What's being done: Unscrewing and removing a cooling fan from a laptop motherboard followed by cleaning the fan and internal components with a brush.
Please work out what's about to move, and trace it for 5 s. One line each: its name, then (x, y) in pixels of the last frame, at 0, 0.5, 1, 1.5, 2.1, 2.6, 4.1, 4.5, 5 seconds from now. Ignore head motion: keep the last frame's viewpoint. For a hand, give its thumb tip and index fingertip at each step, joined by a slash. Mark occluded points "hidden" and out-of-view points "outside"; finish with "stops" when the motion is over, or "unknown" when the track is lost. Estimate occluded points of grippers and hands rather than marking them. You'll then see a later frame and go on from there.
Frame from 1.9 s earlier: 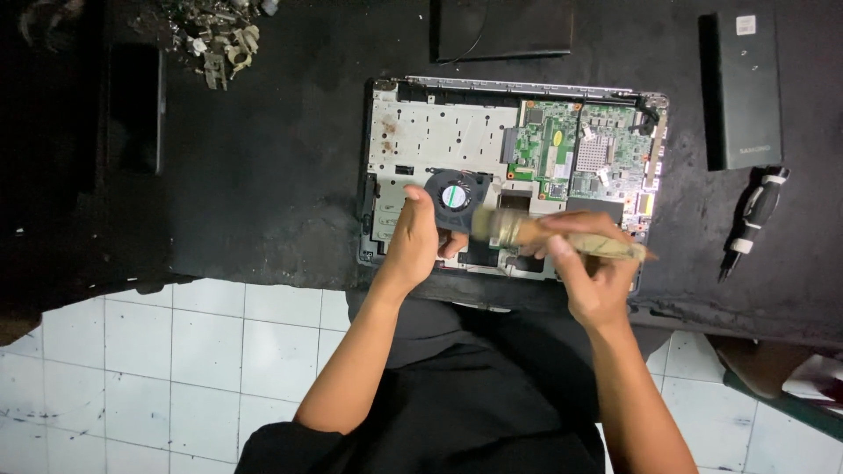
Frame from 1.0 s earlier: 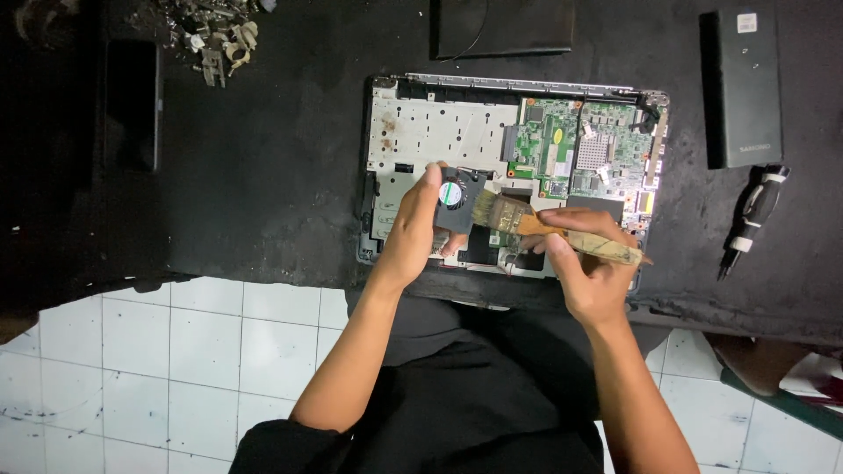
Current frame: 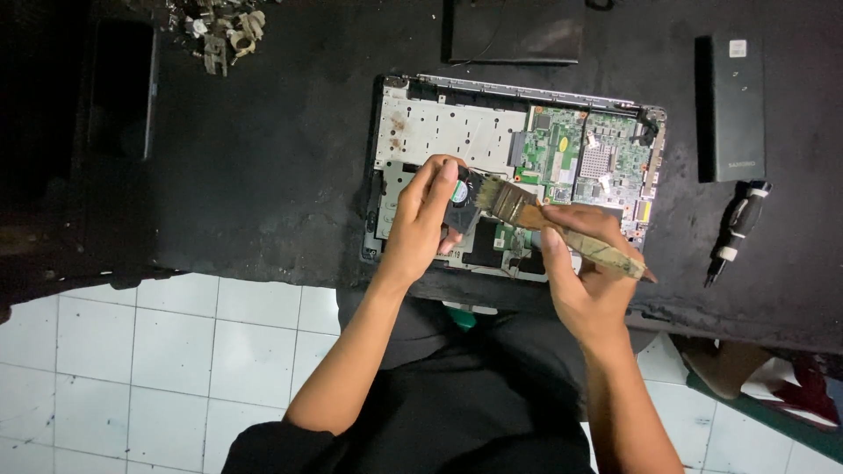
wooden-handled paintbrush: (560, 230) (535, 249) (546, 269) (558, 257) (556, 258) (548, 253) (559, 265) (543, 256) (531, 262)
left hand: (447, 168)/(470, 179) (438, 166)/(464, 179) (437, 164)/(464, 179) (442, 166)/(467, 178) (442, 168)/(471, 179) (454, 173)/(480, 195) (441, 166)/(471, 170) (444, 167)/(467, 162) (443, 164)/(473, 178)
right hand: (551, 227)/(556, 213) (522, 246)/(526, 233) (527, 270)/(532, 255) (533, 252)/(547, 234) (532, 248)/(546, 234) (525, 246)/(538, 229) (542, 257)/(550, 238) (523, 248)/(535, 235) (512, 259)/(523, 247)

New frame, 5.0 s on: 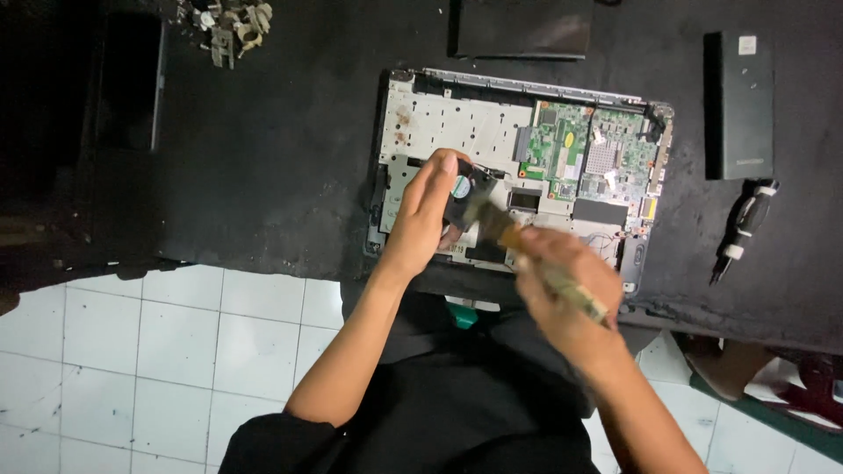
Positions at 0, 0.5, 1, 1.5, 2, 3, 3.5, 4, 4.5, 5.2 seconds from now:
small laptop cooling fan: (465, 192) (463, 193) (474, 196) (473, 193) (473, 190) (482, 201) (501, 191) (481, 185) (478, 195) (472, 182)
wooden-handled paintbrush: (533, 258) (536, 257) (563, 288) (554, 242) (549, 232) (592, 193) (534, 241) (580, 242) (571, 229) (584, 236)
left hand: (447, 159)/(477, 173) (445, 157)/(474, 175) (450, 168)/(481, 171) (410, 184)/(489, 169) (390, 195)/(482, 173) (492, 208)/(476, 206) (498, 205)/(477, 208) (503, 207)/(481, 181) (498, 196)/(473, 200) (500, 190)/(471, 179)
right hand: (515, 255)/(526, 243) (519, 259)/(524, 250) (538, 285)/(541, 264) (541, 240)/(542, 222) (540, 230)/(532, 219) (574, 189)/(569, 173) (506, 233)/(507, 219) (561, 237)/(566, 219) (546, 216)/(551, 207) (571, 231)/(579, 211)

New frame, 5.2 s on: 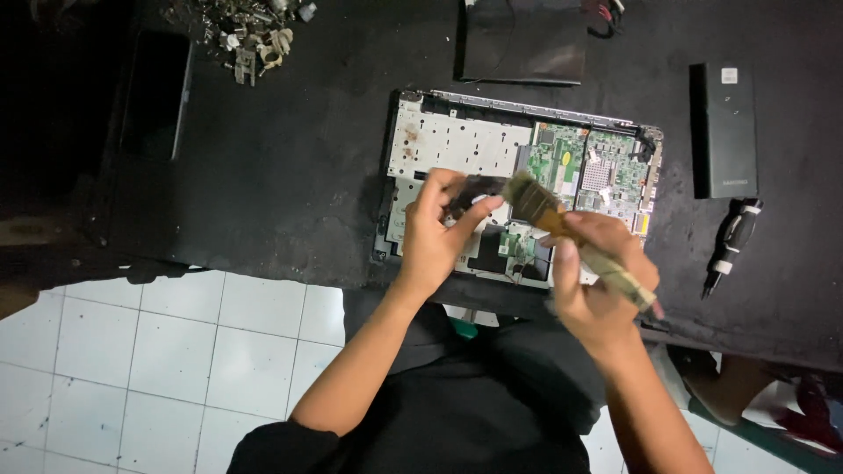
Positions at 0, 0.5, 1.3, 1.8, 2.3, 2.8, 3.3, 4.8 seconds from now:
small laptop cooling fan: (477, 192) (472, 210) (482, 212) (483, 212) (486, 209) (484, 216) stops
wooden-handled paintbrush: (581, 244) (534, 262) (539, 251) (535, 246) (525, 257) (574, 224) (542, 250) (580, 232)
left hand: (503, 199)/(476, 189) (495, 205)/(474, 216) (493, 214)/(496, 207) (496, 215)/(491, 209) (497, 212)/(494, 208) (492, 210)/(494, 207) (502, 220)/(498, 213) (501, 224)/(504, 207)
right hand: (569, 238)/(576, 220) (516, 258)/(529, 247) (521, 240)/(532, 231) (514, 235)/(530, 233) (505, 249)/(517, 242) (551, 209)/(558, 212) (525, 247)/(536, 218) (555, 227)/(562, 232)

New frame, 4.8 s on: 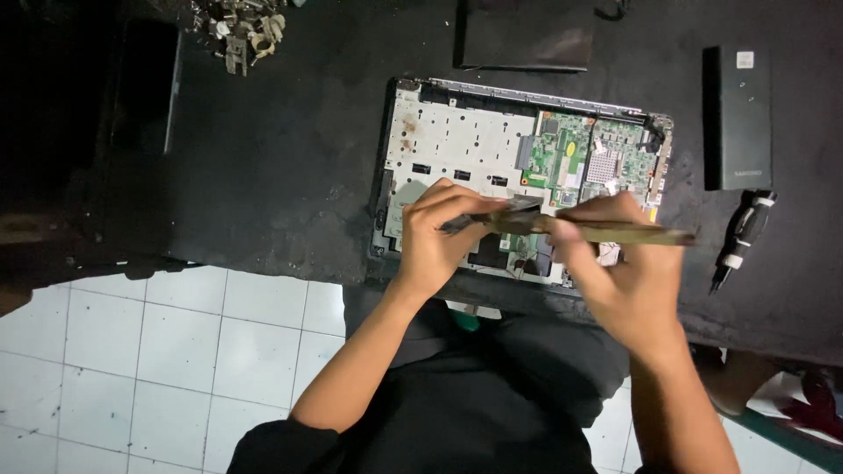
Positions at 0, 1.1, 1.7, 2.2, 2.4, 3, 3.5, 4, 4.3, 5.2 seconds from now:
small laptop cooling fan: (490, 213) (483, 213) (485, 211) (489, 181) (497, 180) (465, 201) (499, 264) (503, 262) (510, 269) (560, 9)
wooden-handled paintbrush: (584, 229) (621, 221) (520, 284) (556, 238) (537, 241) (616, 271) (565, 326) (569, 310) (586, 291) (667, 231)
left hand: (501, 219)/(504, 202) (495, 205)/(489, 205) (504, 212)/(506, 194) (490, 213)/(486, 179) (498, 216)/(493, 171) (486, 203)/(479, 191) (470, 256)/(571, 228) (470, 256)/(575, 235) (488, 250)/(576, 231) (555, 21)/outside
right hand: (558, 224)/(565, 229) (596, 200)/(605, 208) (497, 277)/(507, 268) (545, 233)/(564, 225) (521, 230)/(536, 223) (617, 260)/(614, 257) (561, 314)/(569, 313) (560, 311)/(563, 306) (569, 289)/(569, 288) (704, 293)/(705, 282)

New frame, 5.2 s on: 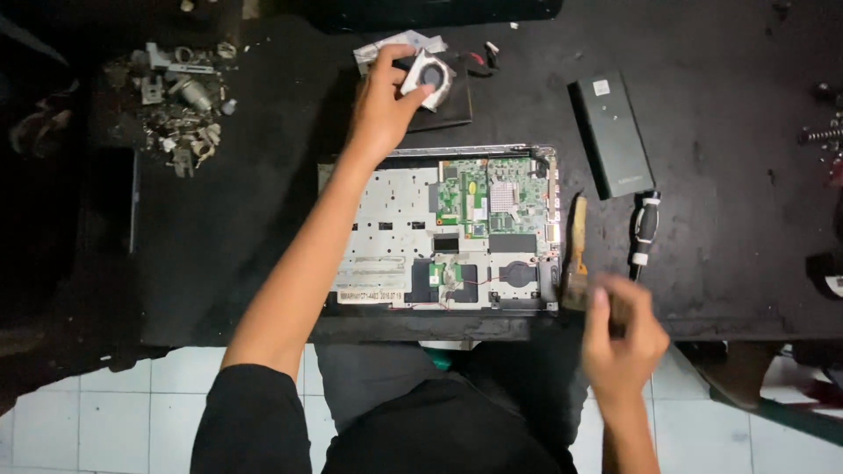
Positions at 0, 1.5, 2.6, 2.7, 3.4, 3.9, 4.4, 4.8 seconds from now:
black and white screwdriver: (643, 234) (568, 183) (541, 206) (535, 208) (549, 196) (545, 200) (548, 200) (542, 203)
left hand: (429, 89)/(414, 56) (389, 248)/(396, 225) (498, 202)/(492, 146) stops
right hand: (602, 291)/(603, 281) (548, 190)/(606, 157) (540, 217)/(561, 199) (531, 219)/(548, 200) (529, 204)/(562, 179) (525, 201)/(558, 183) (525, 200)/(560, 183) (516, 205)/(555, 188)

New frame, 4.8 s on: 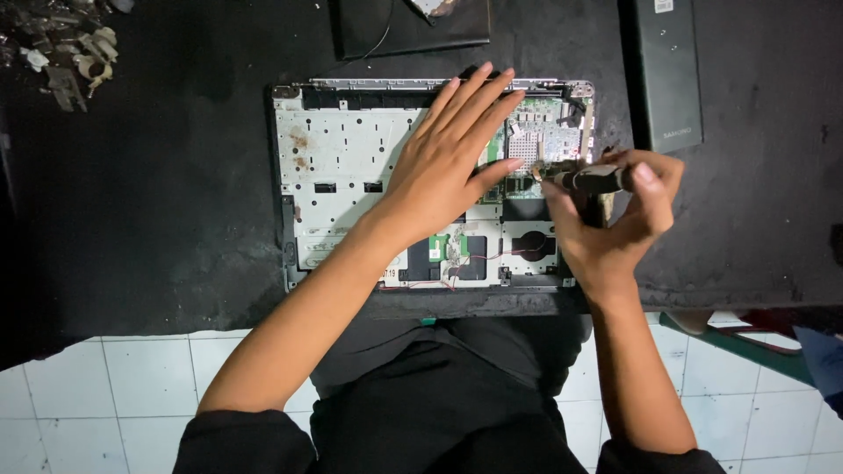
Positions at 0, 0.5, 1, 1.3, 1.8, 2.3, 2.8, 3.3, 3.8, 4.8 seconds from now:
black and white screwdriver: (594, 179) (601, 174) (639, 176) (618, 170) (606, 171) (616, 168) (592, 181) (636, 171) (665, 176) (665, 179)
left hand: (523, 164)/(522, 89) (524, 164)/(521, 88) (521, 162)/(523, 90) (520, 159)/(528, 114) (518, 161)/(524, 109) (517, 160)/(524, 111) (517, 161)/(524, 110) (539, 179)/(544, 161) (539, 194)/(540, 178) (533, 174)/(541, 161)
right hand: (554, 175)/(638, 173) (561, 173)/(649, 165) (606, 169)/(723, 168) (580, 168)/(680, 148) (568, 173)/(658, 153) (576, 166)/(674, 149) (556, 177)/(639, 173) (600, 162)/(712, 161) (630, 163)/(753, 171) (627, 171)/(764, 165)

